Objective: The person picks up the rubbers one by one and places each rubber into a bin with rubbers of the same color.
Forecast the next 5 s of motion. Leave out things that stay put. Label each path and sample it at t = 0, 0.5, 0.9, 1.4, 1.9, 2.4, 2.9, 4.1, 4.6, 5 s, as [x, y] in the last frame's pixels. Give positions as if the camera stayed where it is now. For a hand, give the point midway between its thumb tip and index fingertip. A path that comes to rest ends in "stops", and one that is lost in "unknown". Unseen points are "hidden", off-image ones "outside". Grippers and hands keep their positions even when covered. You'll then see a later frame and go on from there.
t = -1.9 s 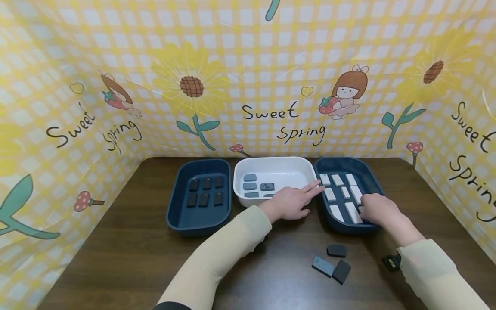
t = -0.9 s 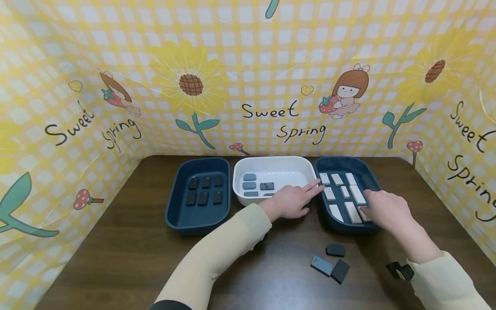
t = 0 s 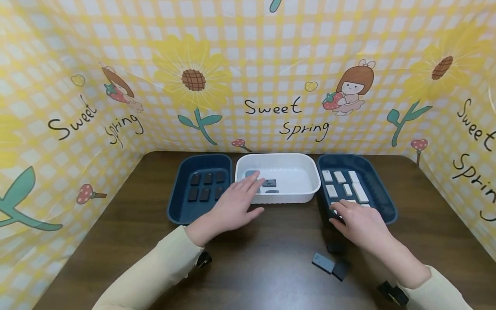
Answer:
blue-gray rectangular rubber: [323, 263] [323, 263] [323, 263] [319, 258] [319, 258] [315, 253] [298, 217] [274, 173] [270, 175] [268, 176]
left hand: [257, 194] [239, 195] [238, 197] [238, 194] stops
right hand: [321, 215] [309, 233] [308, 254] [311, 262] [310, 261] [307, 255] [287, 218] [267, 174] stops

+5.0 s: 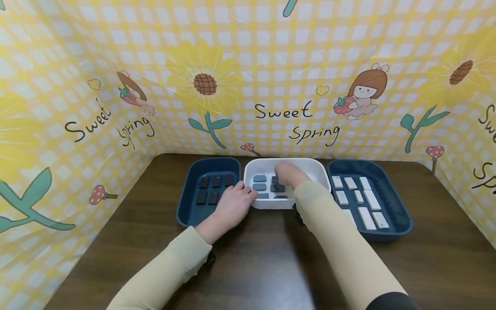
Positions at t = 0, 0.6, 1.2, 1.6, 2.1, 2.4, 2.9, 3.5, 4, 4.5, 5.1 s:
black rounded rubber: [349, 257] [349, 257] [349, 257] [349, 257] [349, 257] [349, 257] [345, 256] [344, 257] [335, 251] [309, 236] [288, 223]
left hand: [245, 196] [245, 196] [245, 195] [246, 196] [246, 196] [246, 195] [246, 195] [246, 196] [246, 195] [241, 197] [184, 182]
right hand: [272, 178] [272, 175] [285, 170] [305, 183] [326, 212] [331, 243] [333, 257] [333, 259] [325, 253] [301, 238] [278, 223]

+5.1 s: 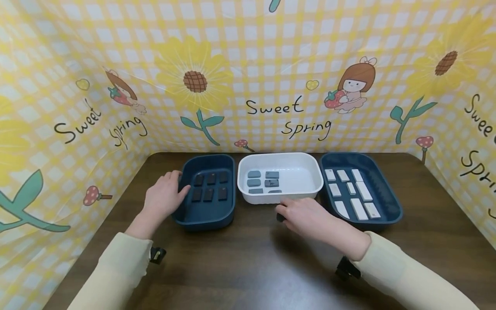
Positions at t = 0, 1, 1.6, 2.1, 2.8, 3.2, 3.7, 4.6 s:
black rounded rubber: [281, 217] [205, 204] [200, 211] [199, 213] stops
right hand: [272, 217] [196, 204] [192, 212] [193, 210] [189, 212] [190, 214] [193, 213] [223, 203]

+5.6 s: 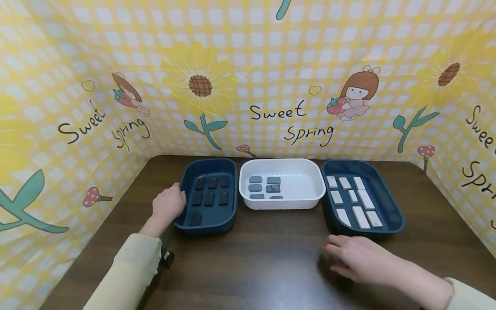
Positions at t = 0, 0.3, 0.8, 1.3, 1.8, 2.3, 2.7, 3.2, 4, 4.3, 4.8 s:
black rectangular rubber: [347, 277] [347, 277] [345, 278] [340, 273] [310, 252] [264, 231] [232, 216] [204, 207] [206, 211] stops
right hand: [318, 262] [334, 276] [334, 278] [331, 272] [302, 251] [256, 231] [222, 218] [195, 206] [197, 210] [199, 212] [199, 215]

